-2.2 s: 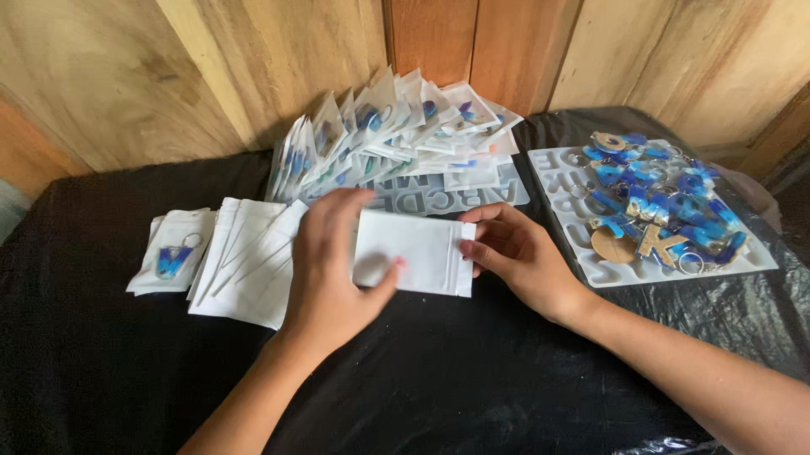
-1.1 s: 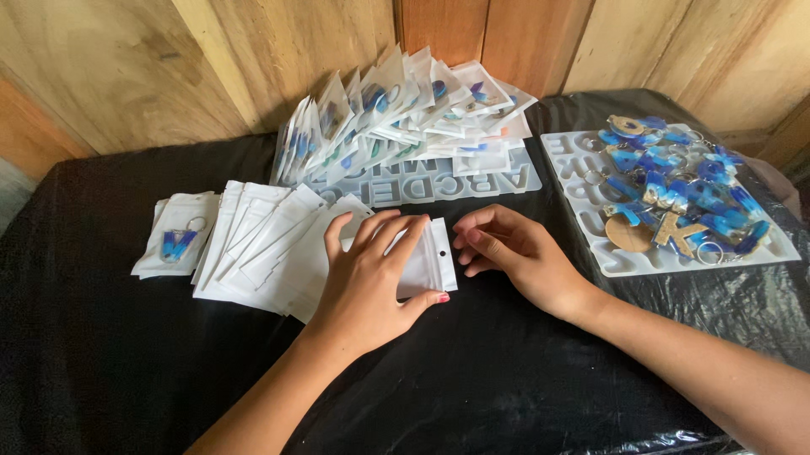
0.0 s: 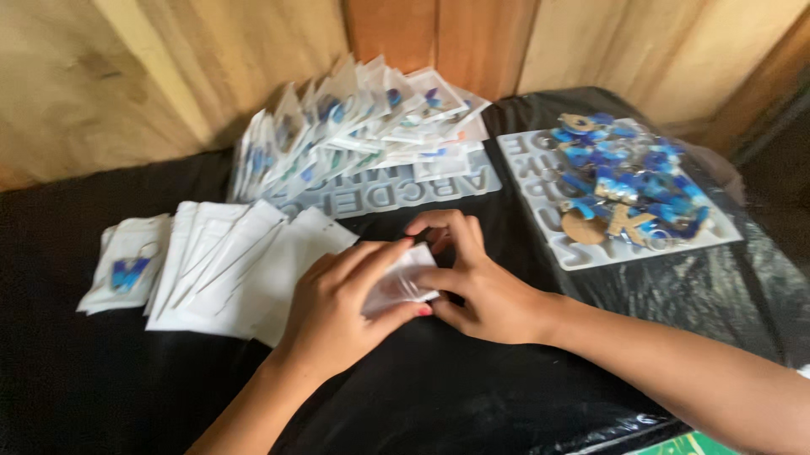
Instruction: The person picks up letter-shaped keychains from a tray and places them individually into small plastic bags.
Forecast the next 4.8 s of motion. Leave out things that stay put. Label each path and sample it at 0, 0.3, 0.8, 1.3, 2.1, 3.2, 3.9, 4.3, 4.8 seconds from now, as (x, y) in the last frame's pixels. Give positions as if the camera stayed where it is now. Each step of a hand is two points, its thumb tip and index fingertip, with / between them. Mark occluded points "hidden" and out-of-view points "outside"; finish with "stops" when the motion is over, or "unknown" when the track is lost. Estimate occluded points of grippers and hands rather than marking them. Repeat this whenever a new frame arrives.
small white zip bag: (396, 281) (369, 265) (384, 271) (385, 274) (372, 264) (383, 276) (391, 281) (414, 282) (420, 279)
blue letter F keychain: hidden hidden hidden (555, 147) (421, 259) (381, 281) (382, 293) (408, 296) (413, 293)
left hand: (424, 303)/(411, 241) (401, 279)/(382, 230) (408, 290)/(391, 236) (410, 294)/(395, 239) (406, 288)/(389, 222) (421, 305)/(397, 233) (426, 301)/(386, 223) (392, 272)/(391, 225) (395, 274)/(392, 238)
right hand: (428, 289)/(412, 293) (485, 222)/(477, 204) (567, 204)/(564, 199) (545, 148)/(563, 130) (435, 261)/(417, 246) (425, 282)/(408, 282) (431, 264)/(411, 262) (429, 258)/(429, 245) (430, 254)/(432, 241)

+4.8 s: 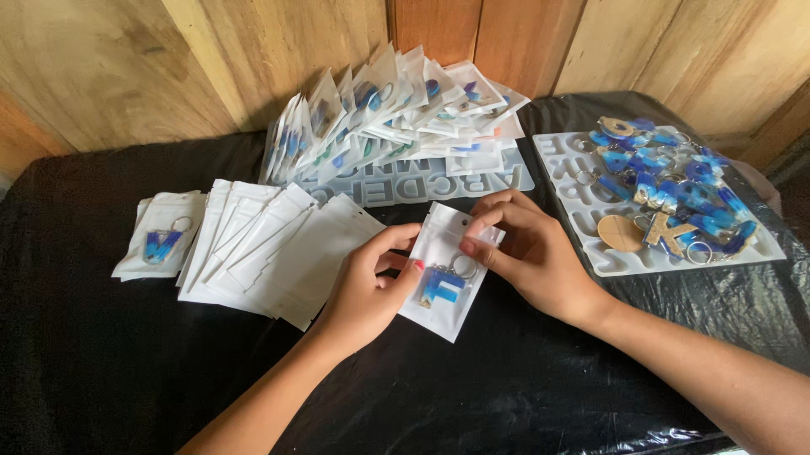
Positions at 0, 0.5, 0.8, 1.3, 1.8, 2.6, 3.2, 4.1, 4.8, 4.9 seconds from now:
small white zip bag: (449, 272) (440, 289) (443, 289) (445, 314) (445, 314) (287, 193) (106, 273) (130, 250) stops
blue letter F keychain: (442, 286) (434, 311) (438, 312) (445, 333) (445, 331) (287, 213) (114, 270) (129, 259) stops
small white zip bag: (323, 255) (323, 255) (323, 255) (323, 255) (323, 255) (323, 255) (323, 255) (345, 258) (392, 245) (402, 254)
left hand: (425, 265)/(423, 229) (441, 288)/(439, 253) (449, 289)/(438, 253) (433, 270)/(422, 280) (435, 267)/(424, 285) (248, 175)/(259, 165) (199, 185)/(171, 180) (344, 257)/(327, 204) (365, 246)/(354, 196) (371, 246)/(354, 195)
right hand: (463, 247)/(465, 235) (453, 264)/(452, 254) (456, 262)/(455, 239) (454, 278)/(451, 242) (456, 272)/(460, 234) (485, 214)/(481, 188) (483, 218)/(479, 194) (491, 216)/(486, 196) (612, 184)/(598, 156) (615, 184)/(598, 160)

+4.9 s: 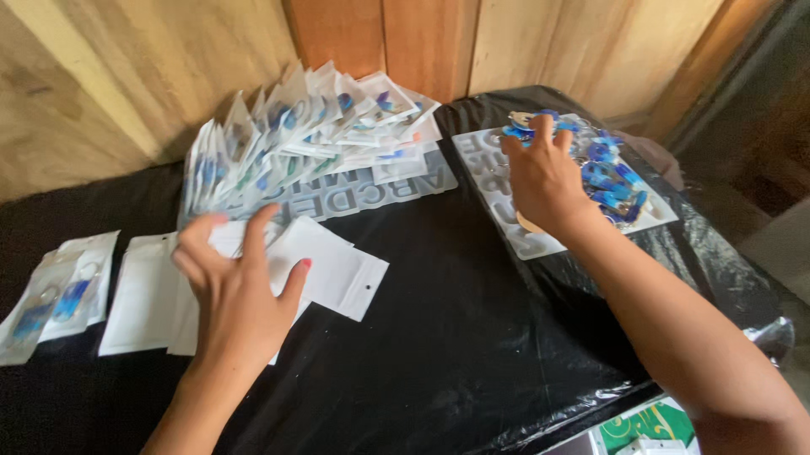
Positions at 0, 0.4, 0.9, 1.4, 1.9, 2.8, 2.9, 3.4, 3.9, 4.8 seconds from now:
small white zip bag: (329, 268) (337, 287) (337, 291) (336, 296) (339, 283) (318, 274) (314, 275) (320, 269) (321, 270) (328, 281)
blue letter M keychain: hidden hidden (498, 184) (473, 199) (427, 228) (384, 248) (383, 248) (380, 247) (379, 254) (362, 265)
left hand: (300, 265)/(273, 216) (347, 324)/(374, 257) (367, 310)/(354, 259) (366, 333)/(360, 257) (375, 306)/(350, 241) (359, 287)/(326, 235) (353, 282)/(324, 235) (354, 288)/(332, 227) (356, 284)/(333, 228) (370, 300)/(342, 230)
right hand: (529, 171)/(512, 152) (535, 179)/(510, 155) (500, 162)/(476, 152) (467, 217)/(453, 200) (413, 215)/(417, 205) (398, 239)/(378, 224) (399, 238)/(379, 222) (401, 251)/(374, 217) (401, 264)/(364, 224) (393, 287)/(373, 234)

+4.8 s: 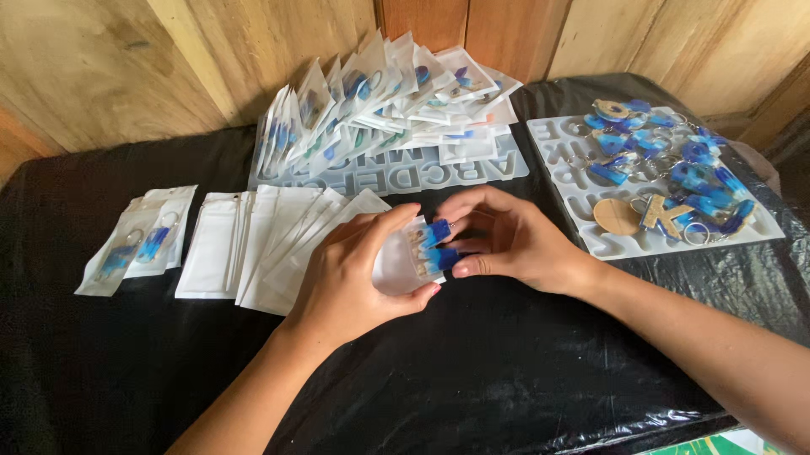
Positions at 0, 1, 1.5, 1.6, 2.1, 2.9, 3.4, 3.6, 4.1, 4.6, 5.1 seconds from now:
small white zip bag: (397, 259) (394, 256) (394, 257) (396, 257) (396, 252) (418, 269) (423, 263) (418, 267) (448, 295) (456, 302) (452, 307)
blue letter M keychain: (433, 248) (429, 247) (428, 249) (428, 250) (420, 244) (402, 283) (401, 282) (397, 274) (448, 318) (459, 318) (455, 324)
left hand: (433, 284)/(416, 209) (428, 289)/(409, 216) (429, 285)/(408, 216) (427, 286)/(412, 218) (431, 281)/(407, 209) (454, 298)/(433, 226) (460, 303)/(435, 218) (454, 299)/(418, 210) (433, 260)/(424, 248) (439, 264)/(430, 252) (438, 266)/(432, 261)
right hand: (460, 274)/(444, 217) (458, 276)/(444, 223) (455, 277)/(440, 227) (455, 276)/(437, 226) (454, 277)/(438, 200) (440, 316)/(403, 283) (442, 285)/(419, 267) (454, 251)/(442, 249) (444, 257)/(437, 235) (456, 267)/(454, 209) (450, 271)/(451, 218)

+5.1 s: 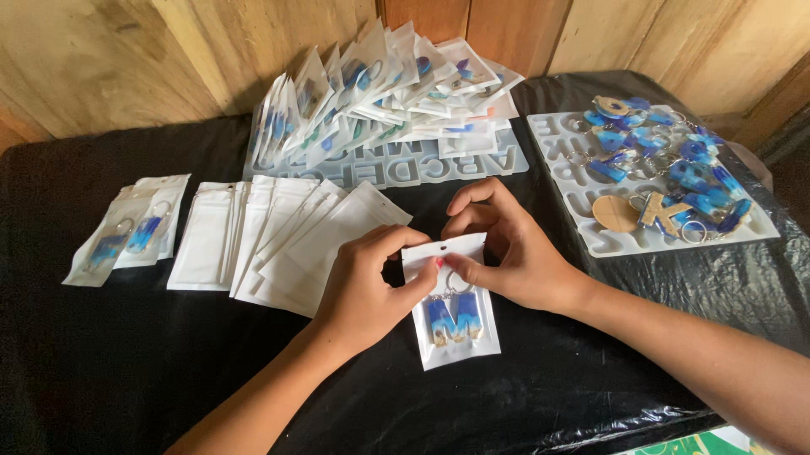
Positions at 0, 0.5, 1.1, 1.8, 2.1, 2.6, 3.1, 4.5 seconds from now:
small white zip bag: (451, 301) (446, 287) (441, 280) (449, 293) (446, 265) (225, 144) (148, 204) (145, 216)
blue letter M keychain: (453, 317) (448, 303) (441, 297) (451, 309) (447, 284) (239, 173) hidden (141, 228)
small white zip bag: hidden hidden hidden hidden hidden (352, 237) (352, 237) (356, 219)
left hand: (437, 259)/(431, 253) (427, 245)/(418, 233) (415, 238)/(412, 238) (424, 248)/(417, 247) (441, 273)/(426, 221) (209, 156)/(210, 126) (135, 217)/(116, 164) (361, 251)/(361, 210)
right hand: (449, 264)/(451, 210) (448, 245)/(445, 187) (451, 242)/(467, 200) (442, 250)/(439, 241) (470, 229)/(463, 209) (495, 175)/(474, 183) (489, 180)/(480, 189) (467, 206)/(453, 193)

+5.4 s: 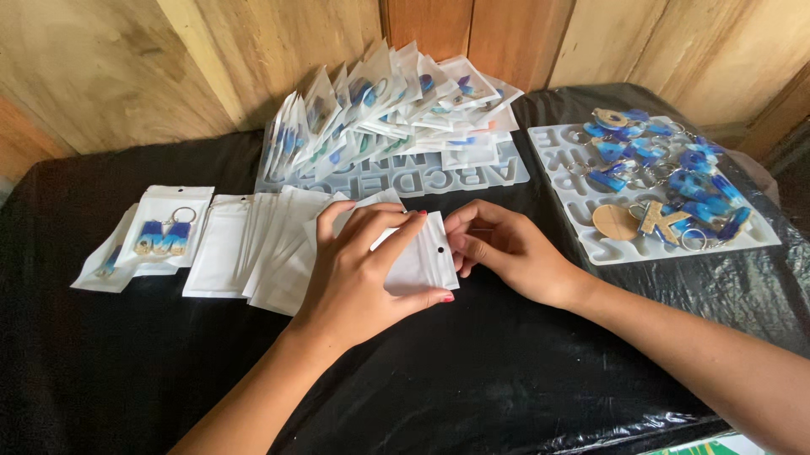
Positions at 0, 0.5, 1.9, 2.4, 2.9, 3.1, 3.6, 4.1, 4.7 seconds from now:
blue letter Y keychain: (607, 179) (607, 179) (581, 131) (479, 206) (447, 226) (443, 237) (431, 266) (401, 268) (399, 268)
left hand: (448, 290)/(424, 220) (446, 290)/(430, 225) (443, 277)/(426, 224) (439, 275)/(414, 209) (434, 268)/(406, 210) (439, 280)/(420, 215) (452, 306)/(434, 221) stops
right hand: (457, 240)/(443, 230) (467, 267)/(426, 259) (597, 132)/(586, 124) (487, 201)/(478, 174) (465, 226)/(458, 215) (459, 238)/(450, 227) (450, 261)/(453, 248) (463, 266)/(421, 266) (461, 282)/(409, 273)

